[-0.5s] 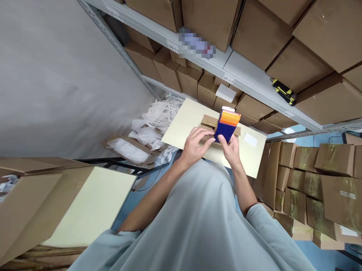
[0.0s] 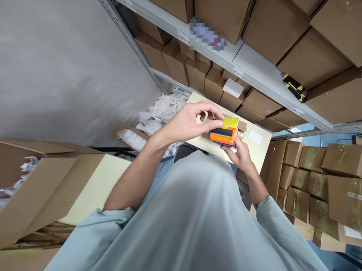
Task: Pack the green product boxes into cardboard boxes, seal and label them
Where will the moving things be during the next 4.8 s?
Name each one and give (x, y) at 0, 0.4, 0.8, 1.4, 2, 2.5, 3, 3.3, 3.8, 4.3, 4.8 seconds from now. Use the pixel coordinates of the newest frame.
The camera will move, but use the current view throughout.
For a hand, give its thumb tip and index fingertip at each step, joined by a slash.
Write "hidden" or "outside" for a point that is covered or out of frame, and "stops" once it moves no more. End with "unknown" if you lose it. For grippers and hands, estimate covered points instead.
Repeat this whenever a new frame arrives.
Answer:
orange and blue tape dispenser: (225, 133) (226, 130) (233, 138) (226, 120) (221, 118) (221, 119) (251, 128) (264, 135) (253, 138) (256, 136) (262, 56)
small cardboard box with white label: (239, 127) (239, 127) (239, 127) (239, 127) (214, 115) (213, 115) (226, 119) (228, 123) (226, 126) (230, 124) (228, 119)
left hand: (214, 120)/(209, 115) (219, 117)/(213, 117) (206, 113)/(204, 116) (203, 116)/(202, 120) (202, 119)/(203, 124) (208, 122)/(206, 121) (206, 121)/(206, 121) (205, 121)/(205, 121) (206, 121)/(205, 121) (214, 117)/(213, 110) (259, 84)/(267, 65)
right hand: (218, 149)/(221, 141) (220, 145)/(224, 139) (234, 146)/(236, 147) (227, 124)/(233, 128) (222, 122)/(230, 126) (221, 121)/(231, 129) (252, 131)/(259, 140) (264, 138)/(270, 147) (253, 142)/(255, 146) (255, 139)/(256, 140) (264, 68)/(264, 66)

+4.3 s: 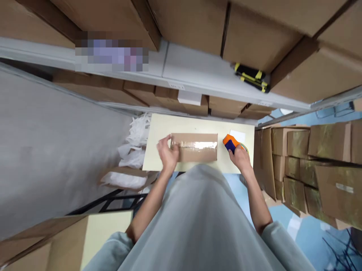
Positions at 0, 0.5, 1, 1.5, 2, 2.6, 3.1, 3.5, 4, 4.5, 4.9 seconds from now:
orange and blue tape dispenser: (232, 145) (191, 58) (193, 59) (193, 59) (193, 59) (193, 59) (193, 59) (188, 60) (190, 90) (209, 167) (211, 182)
small cardboard box with white label: (195, 148) (184, 151) (192, 147) (198, 145) (192, 141) (192, 134) (188, 136) (182, 138) (179, 132) stops
left hand: (177, 143)/(173, 135) (203, 96)/(201, 69) (177, 137)/(170, 126) (185, 144)/(178, 142) (165, 148)/(163, 140) (165, 151)/(161, 151) (155, 150)/(154, 148) (147, 132)/(151, 124) (185, 159)/(187, 154) (208, 180)/(207, 174) (198, 188)/(193, 174)
right hand: (231, 150)/(235, 148) (201, 74)/(202, 68) (211, 120)/(216, 107) (212, 144)/(215, 140) (206, 149)/(209, 146) (205, 150)/(204, 150) (202, 154)/(198, 152) (196, 67)/(201, 58) (192, 101)/(194, 91) (207, 178)/(205, 170) (214, 186)/(210, 174)

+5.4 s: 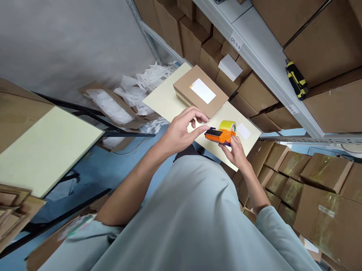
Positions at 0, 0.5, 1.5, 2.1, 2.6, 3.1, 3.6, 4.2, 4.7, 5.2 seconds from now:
orange and blue tape dispenser: (222, 134) (222, 131) (220, 129) (217, 133) (210, 137) (240, 139) (236, 111) (190, 135) (207, 143) (219, 113)
small cardboard box with white label: (201, 93) (201, 93) (201, 93) (200, 88) (206, 97) (205, 99) (205, 98) (186, 106) stops
left hand: (211, 125)/(208, 121) (206, 130)/(206, 132) (195, 110)/(195, 113) (210, 105)/(199, 101) (207, 113)/(200, 107) (205, 114)/(200, 109) (206, 114)/(200, 110) (188, 105)/(181, 95) (194, 107)/(182, 94) (194, 107)/(181, 94)
right hand: (219, 145)/(219, 141) (221, 143)/(219, 141) (218, 135)/(221, 132) (214, 139)/(216, 139) (207, 142)/(205, 142) (236, 142)/(238, 145) (239, 109)/(237, 121) (193, 141)/(189, 140) (211, 148)/(208, 145) (223, 116)/(222, 117)

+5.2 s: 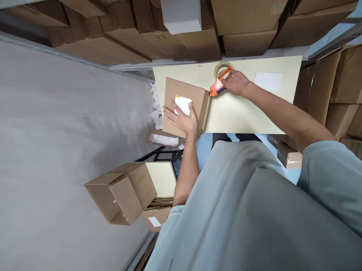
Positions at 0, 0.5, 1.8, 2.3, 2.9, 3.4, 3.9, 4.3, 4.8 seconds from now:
orange and blue tape dispenser: (220, 81) (222, 81) (243, 93) (236, 96) outside outside stops
small cardboard box with white label: (186, 108) (184, 105) (195, 112) (196, 113) (187, 123) (191, 116) (197, 110) (190, 112) (188, 116)
left hand: (190, 104)/(171, 102) (184, 74)/(165, 71) (222, 116)/(226, 109) (222, 119)/(227, 111) (217, 6)/outside (213, 85)/(208, 65) (220, 112)/(217, 104) (219, 110)/(217, 102) (167, 72)/(188, 92)
right hand: (227, 82)/(228, 82) (227, 85)/(226, 84) (249, 93)/(246, 96) (238, 100)/(239, 98) outside outside (229, 106)/(222, 108) (223, 97)/(219, 103) (227, 107)/(216, 111)

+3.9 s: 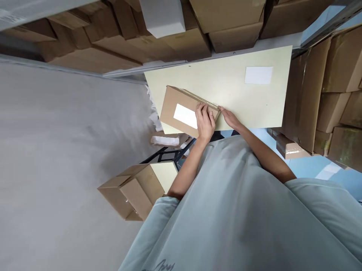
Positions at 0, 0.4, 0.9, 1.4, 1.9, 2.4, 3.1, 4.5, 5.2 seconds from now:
small cardboard box with white label: (189, 113) (182, 115) (181, 120) (186, 106) (196, 100) (208, 102) (203, 99) stops
left hand: (211, 112)/(209, 104) (210, 111)/(208, 102) (155, 78)/(179, 95) (170, 101)/(179, 96) (175, 97)/(180, 93) (191, 99)/(188, 97) (95, 45)/(98, 24) (248, 93)/(249, 79) (246, 78)/(248, 80)
right hand: (220, 105)/(215, 107) (215, 97)/(212, 102) (219, 107)/(209, 110) unknown

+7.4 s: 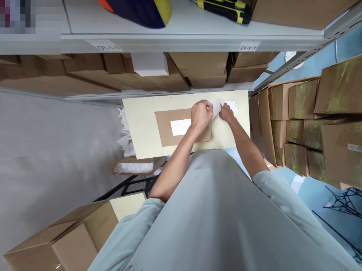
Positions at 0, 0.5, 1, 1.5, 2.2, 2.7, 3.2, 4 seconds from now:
white label with yellow corner mark: (217, 108) (174, 134) (112, 156) (37, 177) (62, 159) (87, 154) (113, 151) (151, 131)
white label backing paper: hidden hidden hidden hidden (45, 147) (16, 131) outside hidden
left hand: (211, 107)/(213, 109) (155, 138)/(165, 137) (107, 173)/(113, 169) (66, 181)/(77, 178) (81, 157)/(84, 158) unknown
right hand: (220, 111)/(220, 103) (183, 139)/(188, 137) (124, 153)/(148, 146) (99, 152)/(134, 160) (79, 164)/(93, 166) (113, 162)/(123, 163) (133, 158)/(143, 158) (169, 149)/(174, 151)

